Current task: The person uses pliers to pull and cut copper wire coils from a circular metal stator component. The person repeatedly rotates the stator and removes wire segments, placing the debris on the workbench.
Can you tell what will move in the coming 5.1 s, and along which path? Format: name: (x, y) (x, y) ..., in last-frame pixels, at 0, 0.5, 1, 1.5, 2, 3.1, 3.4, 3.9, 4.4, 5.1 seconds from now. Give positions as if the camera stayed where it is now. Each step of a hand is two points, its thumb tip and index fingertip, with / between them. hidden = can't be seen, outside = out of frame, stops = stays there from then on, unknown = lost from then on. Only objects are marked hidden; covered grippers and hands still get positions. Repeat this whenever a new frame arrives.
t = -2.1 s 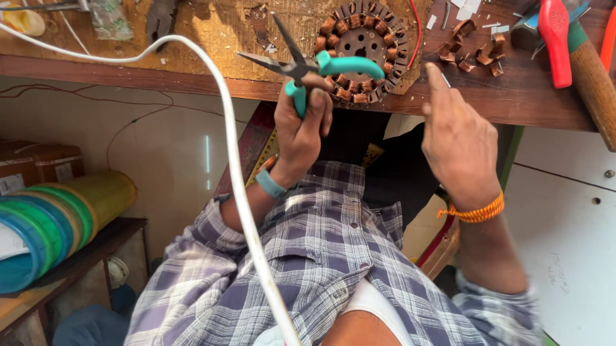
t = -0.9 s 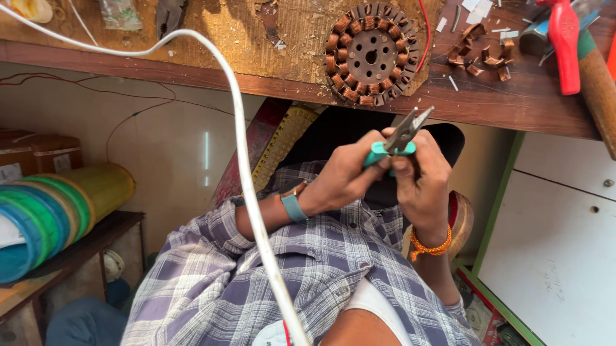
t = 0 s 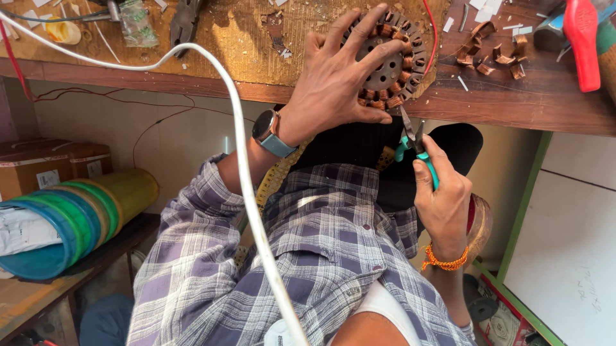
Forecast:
teal-handled needle-nose pliers: (416, 144) (398, 139) (401, 134) (450, 145) (483, 107) (486, 133) (466, 130) (454, 132) (407, 132) (429, 131)
round metal stator with copper coils: (380, 60) (376, 54) (371, 52) (377, 70) (377, 69) (378, 70) (375, 70) (376, 70) (372, 64) (378, 68)
copper coil segment: (395, 102) (394, 102) (393, 103) (466, 75) hidden hidden hidden hidden hidden hidden
left hand: (383, 127)/(402, 44) (399, 118)/(404, 31) (394, 114)/(394, 24) (385, 128)/(401, 42) (393, 122)/(396, 39) (390, 124)/(394, 44) (389, 122)/(393, 43) (388, 125)/(391, 45) (393, 119)/(388, 37) (367, 134)/(409, 40)
right hand: (415, 157)/(426, 134) (396, 150)/(404, 119) (392, 152)/(392, 152) (461, 171)/(425, 159) (495, 121)/(473, 118) (469, 154)/(448, 142) (441, 153)/(432, 134) (445, 147)/(433, 148) (404, 147)/(410, 136) (432, 149)/(442, 132)

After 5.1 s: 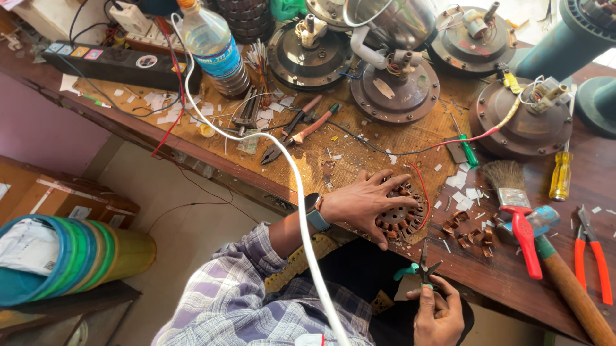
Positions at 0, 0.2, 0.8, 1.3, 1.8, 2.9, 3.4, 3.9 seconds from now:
left hand: (379, 254)/(416, 204) (386, 252)/(414, 204) (398, 253)/(416, 201) stops
right hand: (425, 287)/(433, 278) (426, 286)/(432, 277) (418, 284)/(422, 275) stops

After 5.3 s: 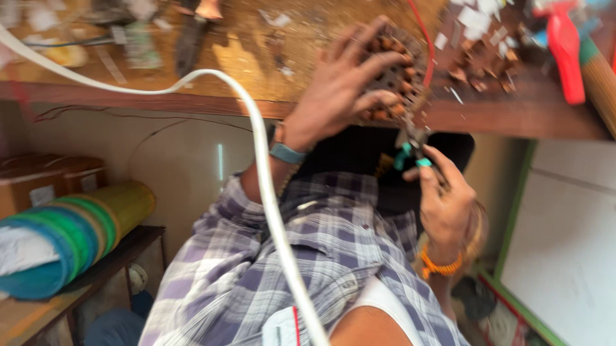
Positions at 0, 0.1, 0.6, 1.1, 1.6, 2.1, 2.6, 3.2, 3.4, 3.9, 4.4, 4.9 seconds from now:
teal-handled needle-nose pliers: (416, 146) (406, 134) (409, 141) (403, 155) (408, 150) (404, 149) (427, 154) (481, 125) (481, 132) (389, 160) (415, 151) (410, 132)
round metal stator with copper coils: (384, 77) (361, 66) (383, 77) (384, 84) (382, 80) (381, 81) (380, 84) (377, 82) (379, 79) (380, 85) (378, 85) (377, 58)
copper coil segment: hidden hidden hidden hidden hidden (396, 110) (441, 110) hidden hidden hidden hidden hidden
left hand: (392, 105)/(398, 63) (379, 89)/(382, 42) (395, 125)/(400, 68) (399, 146)/(407, 70) (397, 119)/(404, 61) (400, 121)/(401, 64) (397, 114)/(397, 65) (396, 111)/(395, 62) (392, 122)/(395, 62) (352, 141)/(403, 63) (387, 137)/(386, 65) (389, 112)/(385, 41)
right hand: (424, 167)/(426, 148) (415, 155)/(414, 135) (415, 155)/(418, 130) (410, 163)/(417, 134) (407, 163)/(423, 139) (396, 166)/(388, 163) (437, 179)/(412, 174) (472, 151)/(461, 118) (461, 168)/(449, 137) (393, 183)/(400, 152) (422, 172)/(426, 146) (419, 151)/(418, 130)

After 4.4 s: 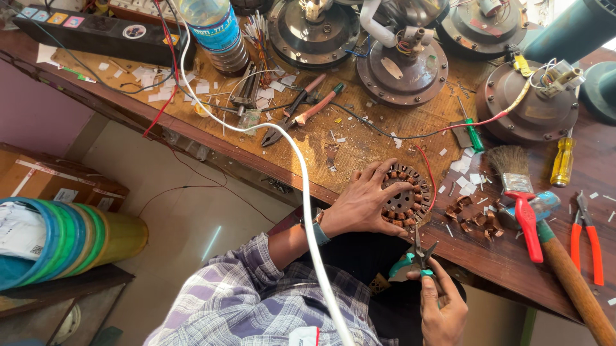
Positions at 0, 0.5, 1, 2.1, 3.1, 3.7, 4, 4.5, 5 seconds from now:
teal-handled needle-nose pliers: (421, 259) (420, 240) (425, 265) (409, 263) (471, 256) (427, 271) (419, 267) (422, 275) (417, 262)
round metal stator with copper coils: (401, 197) (404, 179) (403, 207) (400, 205) (403, 207) (400, 216) (402, 214) (408, 217) (404, 213)
copper coil segment: (409, 223) (409, 223) (409, 223) (411, 227) (490, 232) hidden hidden hidden hidden
left hand: (401, 238)/(409, 185) (406, 220)/(413, 170) (404, 248)/(414, 199) (411, 233)/(413, 196) (396, 253)/(414, 202) (380, 252)/(409, 203) (403, 252)/(405, 200) (406, 258)/(411, 210) (402, 260)/(408, 208)
right hand: (425, 278)/(430, 258) (426, 257)/(426, 240) (429, 282)/(431, 261) (402, 274)/(415, 270) (475, 272)/(453, 246) (425, 284)/(409, 269) (410, 282)/(421, 263) (417, 288)/(431, 278) (415, 280)/(425, 260)

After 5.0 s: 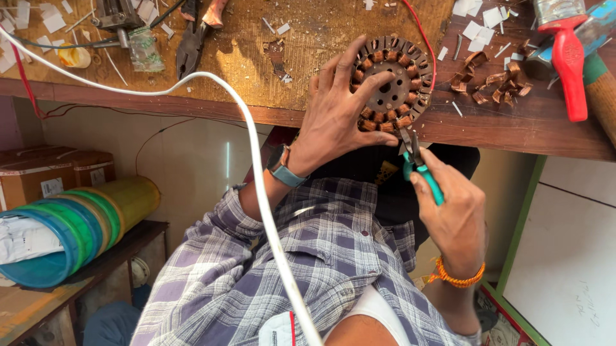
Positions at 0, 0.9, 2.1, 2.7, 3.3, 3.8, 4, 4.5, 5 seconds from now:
teal-handled needle-nose pliers: (414, 153) (418, 162) (409, 160) (411, 166) (439, 163) (478, 135) (420, 165) (406, 171) (406, 170)
copper coil segment: (404, 122) (418, 123) hidden hidden hidden hidden hidden hidden hidden
copper coil segment: hidden hidden (400, 122) (401, 127) (444, 115) (484, 98) hidden hidden hidden
left hand: (395, 151)/(390, 78) (383, 151)/(389, 87) (386, 147)/(392, 72) (403, 131)/(397, 55) (382, 148)/(399, 70) (364, 147)/(397, 70) (359, 141)/(387, 69) stops
right hand: (415, 176)/(424, 148) (417, 177)/(400, 180) (409, 182)/(416, 158) (403, 174)/(422, 149) (451, 178)/(425, 184) (493, 159)/(462, 127) (430, 189)/(421, 159) (404, 192)/(414, 166) (403, 191)/(412, 164)

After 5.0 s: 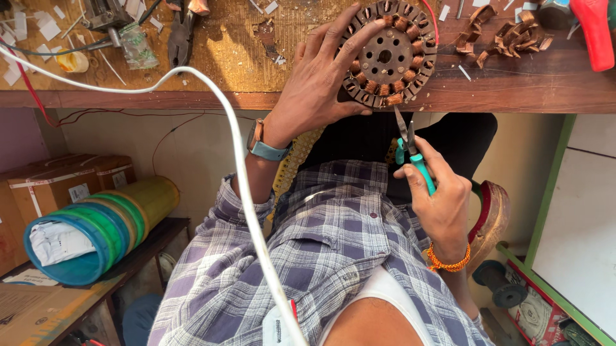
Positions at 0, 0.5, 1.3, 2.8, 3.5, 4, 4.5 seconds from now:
teal-handled needle-nose pliers: (409, 141) (396, 138) (426, 135) hidden hidden hidden hidden
round metal stator with copper coils: (385, 56) (381, 55) (381, 55) (382, 50) (378, 52) (375, 53) (355, 36)
copper coil segment: (394, 99) (388, 100) (432, 89) hidden hidden hidden hidden
left hand: (363, 116)/(377, 32) (400, 120)/(377, 16) (378, 119)/(389, 47) (384, 118)/(391, 16) (378, 112)/(430, 19) (374, 105)/(430, 13) (354, 96)/outside
right hand: (408, 164)/(416, 135) (388, 155)/(403, 126) (423, 162)/(407, 160) outside unknown

